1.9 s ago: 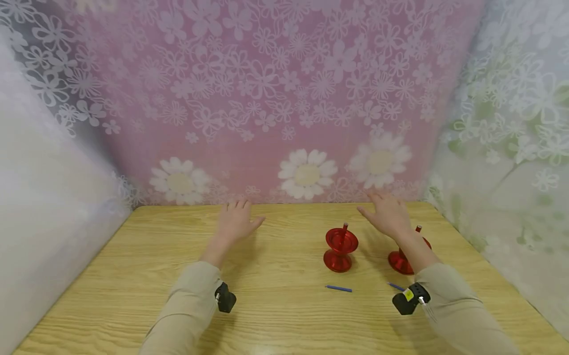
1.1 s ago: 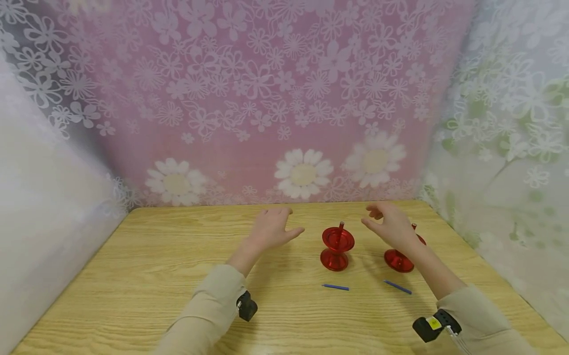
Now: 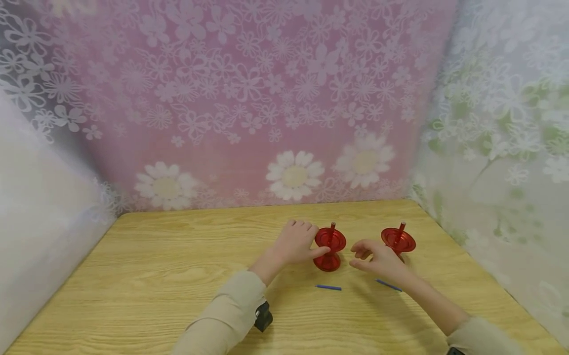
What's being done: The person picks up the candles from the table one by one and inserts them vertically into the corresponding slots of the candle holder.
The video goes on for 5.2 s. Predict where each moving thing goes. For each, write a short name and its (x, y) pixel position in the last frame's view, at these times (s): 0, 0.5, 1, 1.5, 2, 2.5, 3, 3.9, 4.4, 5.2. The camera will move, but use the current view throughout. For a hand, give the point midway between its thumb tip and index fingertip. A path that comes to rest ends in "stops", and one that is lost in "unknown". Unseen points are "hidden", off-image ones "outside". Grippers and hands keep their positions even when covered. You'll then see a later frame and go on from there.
thin blue candle: (329, 288) (329, 288) (329, 288) (329, 288) (329, 288) (333, 283) (344, 265) (350, 232) (345, 220) (337, 214)
right hand: (356, 257) (345, 270) (340, 281) (336, 286) (337, 288) (341, 283) (352, 265) (355, 236) (350, 224) (341, 216)

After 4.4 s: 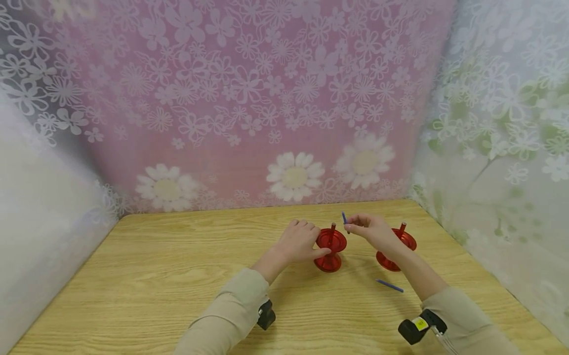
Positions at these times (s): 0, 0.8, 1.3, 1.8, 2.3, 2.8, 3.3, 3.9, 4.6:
right hand: (350, 225) (341, 217) (340, 218) (340, 218) (340, 218) (340, 220) (340, 220) (339, 221) (361, 224)

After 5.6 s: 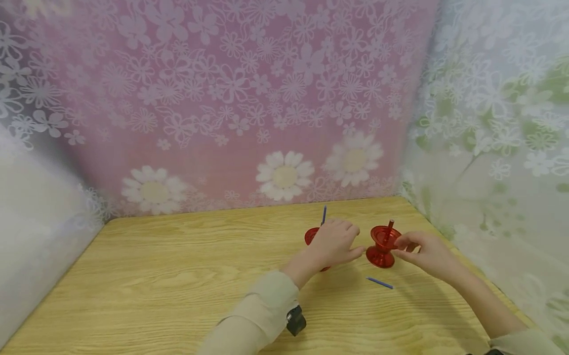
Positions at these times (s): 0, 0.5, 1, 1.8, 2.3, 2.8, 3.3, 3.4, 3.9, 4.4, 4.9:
thin blue candle: (380, 283) (380, 283) (380, 283) (380, 284) (381, 283) (389, 278) (406, 256) (409, 251) (417, 234) (412, 221) (404, 213)
left hand: (364, 243) (378, 252) (378, 248) (380, 250) stops
right hand: (398, 249) (400, 264) (390, 278) (386, 282) (388, 284) (396, 278) (414, 258) (416, 255) (420, 237) (415, 223) (407, 216)

